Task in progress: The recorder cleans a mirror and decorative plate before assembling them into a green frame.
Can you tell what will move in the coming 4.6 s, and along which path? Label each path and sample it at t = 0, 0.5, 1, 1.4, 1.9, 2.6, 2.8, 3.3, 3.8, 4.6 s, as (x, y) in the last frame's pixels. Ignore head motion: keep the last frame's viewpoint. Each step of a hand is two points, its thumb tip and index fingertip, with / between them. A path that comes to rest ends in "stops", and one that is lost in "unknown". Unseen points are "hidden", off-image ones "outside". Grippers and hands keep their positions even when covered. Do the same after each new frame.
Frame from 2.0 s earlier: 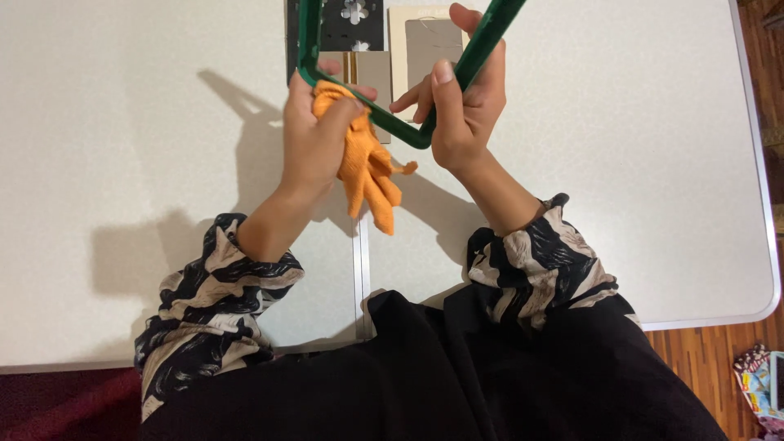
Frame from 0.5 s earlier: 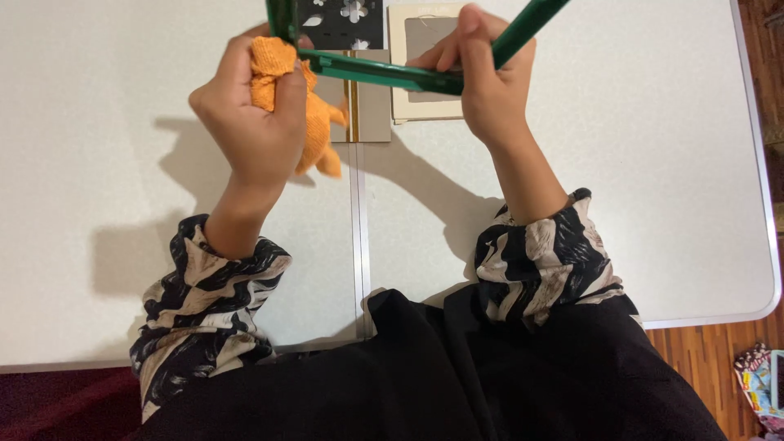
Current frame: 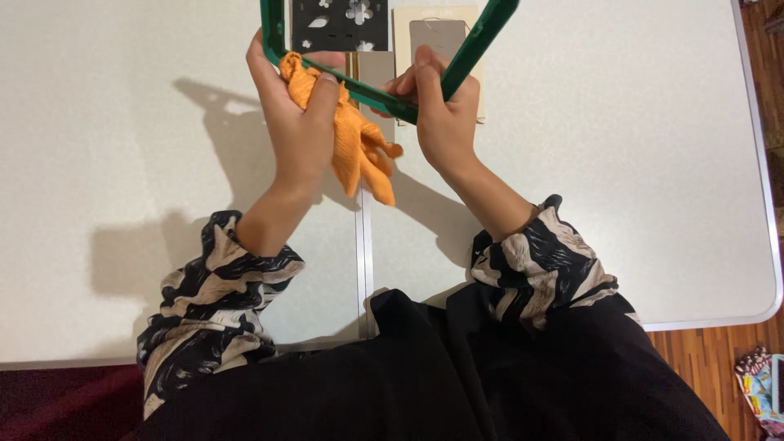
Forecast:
green plastic frame: (380, 31) (388, 33) (414, 42) (369, 45) (258, 39) (257, 50) (239, 60) (282, 61) (328, 126) (348, 130)
orange knitted cloth: (348, 135) (323, 117) (220, 111) (220, 95) stops
frameless mirror with dark gray back: (365, 78) (365, 78) (365, 78) (365, 78) (365, 78) (365, 78) (365, 78) (365, 78) (332, 109) (329, 121)
left hand: (327, 74)/(284, 22) (301, 51)/outside (225, 60)/(189, 35) (316, 60)/(314, 44) (155, 4)/(161, 41) (167, 20)/(178, 40) (189, 12)/(186, 15) (220, 35)/(247, 54) (292, 79)/(310, 102) (310, 82)/(323, 106)
right hand: (425, 54)/(407, 92) (429, 50)/(411, 89) (443, 43)/(428, 75) (409, 56)/(384, 85) (361, 120)/(399, 107) (362, 143)/(393, 117) (361, 148)/(394, 124) (365, 138)/(395, 143) (375, 122)/(389, 149) (367, 124)/(383, 144)

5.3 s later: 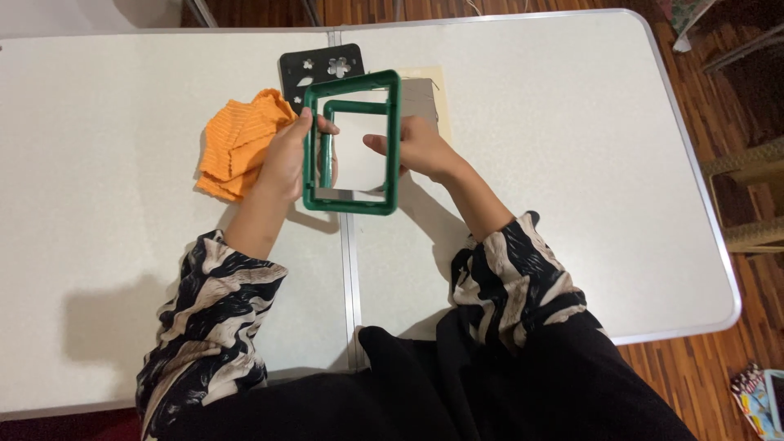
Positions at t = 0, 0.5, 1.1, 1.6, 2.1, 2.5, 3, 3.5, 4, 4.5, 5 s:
green plastic frame: (352, 143) (362, 169) (383, 205) (383, 205) (383, 205) (383, 205) (380, 189) stops
frameless mirror with dark gray back: (360, 149) (474, 100) (438, 158) (348, 160) (362, 189) (371, 194) (372, 195) (372, 197) stops
left hand: (304, 110)/(321, 128) (309, 144)/(329, 159) (350, 174)/(328, 147) (348, 189)/(340, 154) (337, 182)/(342, 171) (349, 191)/(350, 183) (349, 192)/(351, 185) (352, 195)/(353, 185) (356, 198)/(356, 193) (356, 200)/(357, 196) (358, 206)/(340, 193)
right hand: (367, 141)/(384, 156) (494, 102)/(491, 109) (446, 168)/(439, 143) (403, 154)/(375, 150) (431, 179)/(414, 150) (431, 232)/(413, 143) (431, 241)/(406, 164) stops

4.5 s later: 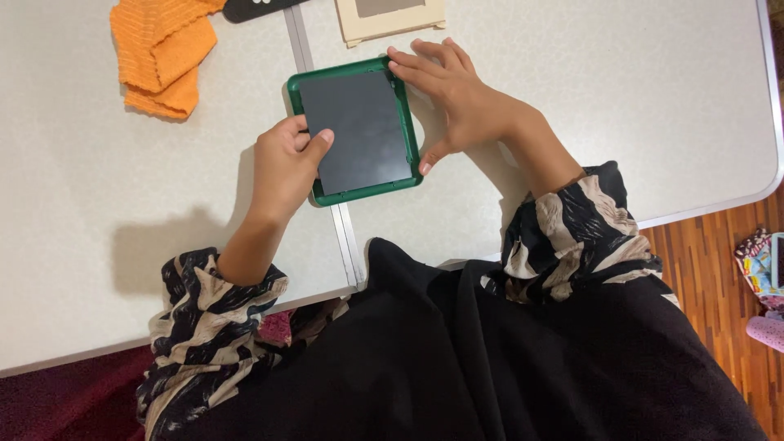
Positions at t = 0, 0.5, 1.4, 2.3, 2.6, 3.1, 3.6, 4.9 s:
green plastic frame: (355, 131) (354, 133) (351, 136) (347, 134) (352, 140) (351, 131) (341, 118) (363, 99)
frameless mirror with dark gray back: (355, 132) (355, 135) (355, 139) (357, 135) (359, 139) (359, 128) (349, 116) (369, 92)
left hand: (328, 133)/(329, 124) (332, 141)/(307, 122) (332, 142)/(299, 117) (316, 129)/(314, 103) (320, 131)/(319, 108) (316, 123)/(313, 96) (308, 118)/(298, 83) (334, 146)/(333, 116)
right hand: (424, 177)/(388, 66) (423, 182)/(388, 69) (424, 181)/(388, 70) (424, 179)/(388, 66) (391, 149)/(392, 63) (384, 134)/(417, 28) (380, 136)/(383, 102) (399, 108)/(404, 81)

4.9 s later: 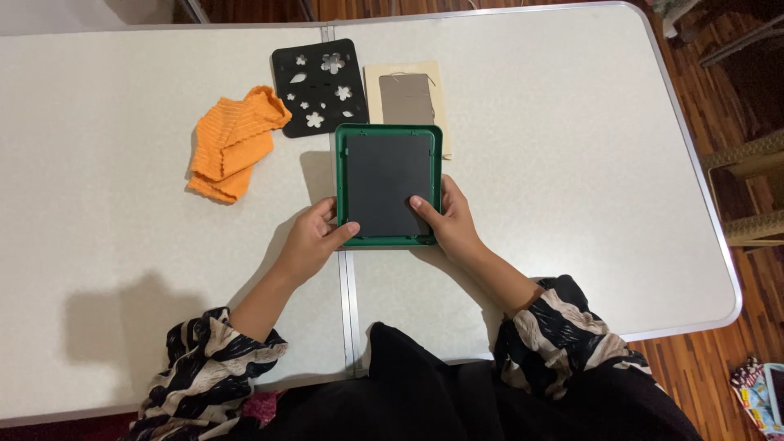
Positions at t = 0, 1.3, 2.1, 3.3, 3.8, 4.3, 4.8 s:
green plastic frame: (388, 185) (382, 179) (377, 178) (380, 181) (377, 179) (377, 172) (381, 180)
frameless mirror with dark gray back: (388, 185) (382, 179) (379, 180) (380, 181) (377, 179) (377, 172) (381, 180)
left hand: (358, 222)/(358, 201) (360, 223)/(358, 207) (359, 225)/(354, 203) (353, 218)/(349, 190) (353, 220)/(347, 189) (355, 224)/(349, 191) (353, 226)/(351, 196)
right hand: (410, 197)/(414, 179) (398, 212)/(405, 177) (392, 227)/(406, 175) (409, 209)/(406, 163) (412, 211)/(406, 162) (405, 201)/(407, 165) (406, 203)/(407, 173)

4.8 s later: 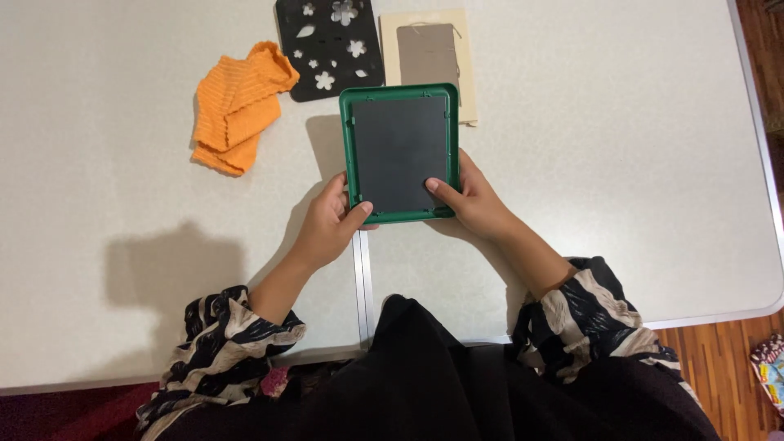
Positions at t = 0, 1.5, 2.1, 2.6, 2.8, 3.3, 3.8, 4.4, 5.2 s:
green plastic frame: (401, 154) (370, 121) (403, 152) (411, 134) (403, 136) (393, 146) (396, 161) (405, 184) (402, 201)
frameless mirror with dark gray back: (401, 154) (370, 121) (405, 152) (409, 134) (403, 136) (393, 148) (399, 173) (400, 206) hidden
black plate with flower cutouts: (330, 45) (330, 45) (330, 45) (330, 45) (330, 45) (312, 56) (356, 112) (351, 164) (387, 174)
left hand: (369, 204)/(367, 171) (358, 190)/(354, 162) (367, 199)/(367, 165) (335, 105)/(333, 67) (337, 88)/(331, 58) (321, 79)/(315, 67) (252, 35)/(252, 61) (327, 74)/(315, 88) (380, 110)/(374, 100)
right hand: (427, 182)/(429, 148) (432, 192)/(425, 160) (440, 167)/(426, 156) (440, 151)/(430, 139) (432, 152)/(424, 136) (423, 157)/(415, 146) (420, 160)/(414, 151) (423, 161)/(410, 156) (423, 167)/(411, 153)

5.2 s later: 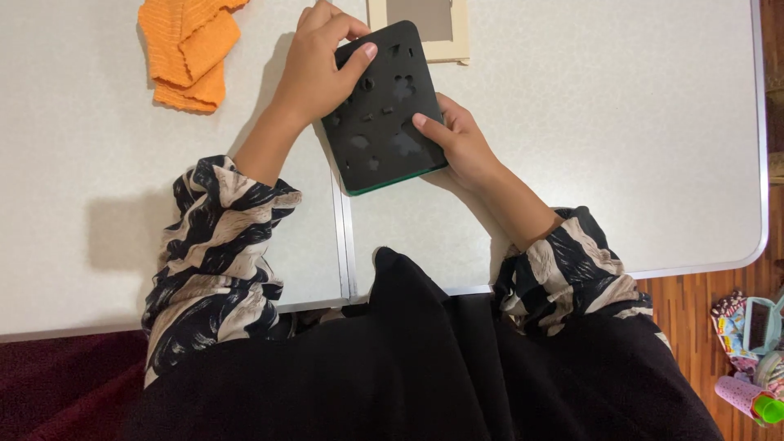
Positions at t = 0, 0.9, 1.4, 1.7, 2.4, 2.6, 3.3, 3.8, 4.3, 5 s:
green plastic frame: (392, 153) (379, 111) (383, 132) (386, 126) (380, 128) (378, 125) (380, 133) (362, 124) (356, 119) (401, 54)
black plate with flower cutouts: (380, 109) (379, 110) (381, 119) (383, 104) (382, 92) (381, 84) (376, 111) (365, 114) (361, 110) (423, 27)
left hand: (371, 47)/(364, 36) (373, 64)/(371, 44) (384, 81)/(382, 62) (387, 71)/(383, 50) (346, 73)/(343, 56) (344, 73)/(343, 55) (336, 79)/(342, 57) (315, 71)/(317, 54) (308, 70)/(309, 51) (344, 106)/(347, 104)
right hand: (416, 116)/(404, 100) (414, 131)/(402, 105) (427, 98)/(407, 117) (421, 103)/(407, 112) (422, 114)/(409, 121) (421, 119)/(410, 111) (418, 135)/(410, 111) (412, 148)/(405, 127) (403, 166)/(392, 119) (427, 120)/(440, 66)

